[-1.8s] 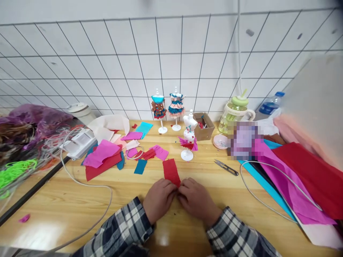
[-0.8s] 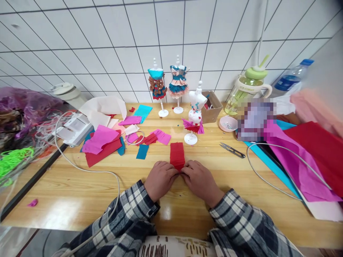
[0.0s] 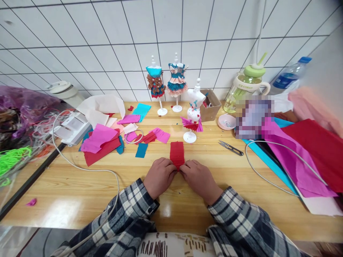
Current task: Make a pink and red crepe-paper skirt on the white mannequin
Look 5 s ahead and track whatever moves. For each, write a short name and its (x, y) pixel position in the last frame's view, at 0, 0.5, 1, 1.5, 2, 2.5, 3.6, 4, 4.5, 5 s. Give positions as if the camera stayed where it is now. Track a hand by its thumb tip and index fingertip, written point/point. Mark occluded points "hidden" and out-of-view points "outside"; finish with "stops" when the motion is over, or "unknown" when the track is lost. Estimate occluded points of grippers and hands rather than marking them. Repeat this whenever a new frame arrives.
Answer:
small red crepe-paper piece: (177, 154) (178, 156) (179, 156) (178, 157) (179, 159) (179, 160) (179, 165) (179, 168) (181, 169) (176, 168)

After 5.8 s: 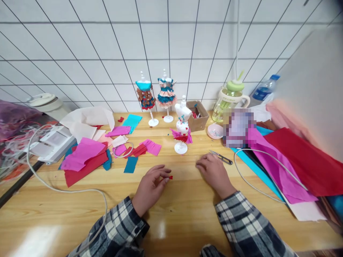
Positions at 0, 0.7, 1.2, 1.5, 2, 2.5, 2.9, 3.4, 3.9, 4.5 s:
small red crepe-paper piece: (170, 177) (165, 164) (171, 166) (171, 167) (172, 169) (168, 168) (169, 168) (174, 182) (172, 176) (167, 176)
left hand: (166, 177)/(169, 177) (164, 166)/(166, 168) (170, 170)/(170, 170) (170, 170)/(170, 170) (170, 172)/(172, 172) (167, 168)/(168, 168) (167, 169)/(168, 168) (170, 182)/(175, 183) (168, 178)/(170, 178) (168, 176)/(170, 176)
right hand: (198, 164)/(197, 164) (170, 170)/(168, 170) (171, 174)/(170, 174) (173, 170)/(173, 170) (172, 170)/(173, 173) (173, 173)/(171, 164) (175, 172)/(171, 166) (176, 177)/(174, 178) (177, 171)/(176, 167) (172, 180)/(170, 179)

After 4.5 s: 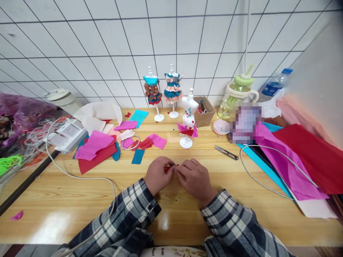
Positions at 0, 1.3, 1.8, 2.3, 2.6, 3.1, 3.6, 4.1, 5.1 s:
small red crepe-paper piece: (173, 168) (175, 173) (178, 173) (177, 172) (175, 171) (176, 170) (176, 170) (178, 171) (174, 169)
left hand: (173, 168)/(175, 168) (171, 161)/(171, 161) (179, 169)/(178, 168) (179, 170)/(178, 169) (178, 166)/(176, 167) (178, 165)/(176, 166) (179, 165)/(177, 166) (179, 166)/(180, 164) (176, 164)/(175, 167)
right hand: (177, 171)/(175, 171) (177, 170)/(179, 168) (178, 169)/(178, 165) (178, 167)/(178, 165) (178, 167)/(179, 162) (180, 164)/(179, 162) (178, 167)/(177, 166) (181, 163)/(181, 164) (181, 163)/(180, 163)

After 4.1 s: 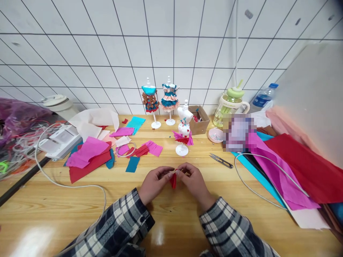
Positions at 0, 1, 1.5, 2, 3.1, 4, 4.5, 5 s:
thin white tape roll: (125, 149) (125, 149) (125, 150) (120, 146) (165, 173) (164, 172) (167, 173) (131, 152)
left hand: (175, 175)/(176, 173) (171, 172)/(171, 176) (121, 157)/(122, 154) (120, 151)/(119, 150) (172, 186)/(174, 185) (170, 183)/(171, 184) (166, 180)/(170, 185) (134, 158)/(137, 153)
right hand: (176, 172)/(177, 172) (177, 172)/(176, 172) (183, 174)/(179, 170) (181, 174)/(177, 172) (177, 182)/(175, 177) (176, 180)/(172, 176) (174, 182)/(170, 184) (184, 172)/(182, 174)

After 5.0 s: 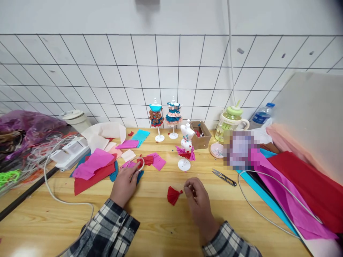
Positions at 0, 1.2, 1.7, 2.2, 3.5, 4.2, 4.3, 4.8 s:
small white tape strip: hidden (177, 189) (179, 185) (175, 191) (175, 190) (182, 193) (186, 187) (203, 137)
left hand: (138, 171)/(141, 166) (173, 191)/(175, 193) (174, 194)/(181, 189) (175, 194)/(175, 195) (172, 194)/(175, 193) (173, 197)/(174, 200) (172, 199)/(174, 202) (172, 203)/(174, 205)
right hand: (187, 188)/(185, 190) (183, 190)/(183, 182) (182, 193)/(177, 190) (179, 193)/(175, 193) (179, 196)/(174, 192) (183, 190)/(185, 192) (189, 185)/(193, 189) (209, 136)/(206, 132)

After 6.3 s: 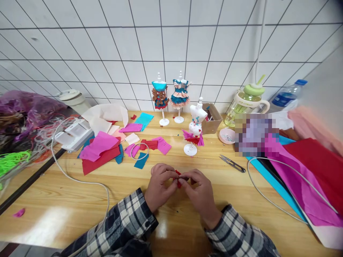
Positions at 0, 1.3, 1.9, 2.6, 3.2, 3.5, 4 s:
left hand: (176, 178)/(179, 179) (183, 174)/(182, 168) (182, 177)/(182, 176) (183, 177)/(182, 179) (183, 176)/(182, 178) (183, 177)/(182, 179) (183, 179)/(184, 180)
right hand: (181, 180)/(179, 178) (188, 175)/(184, 174) (188, 178)/(181, 177) (188, 184)/(181, 183) (186, 178)/(190, 178) (185, 179)/(188, 176) (184, 180)/(186, 174)

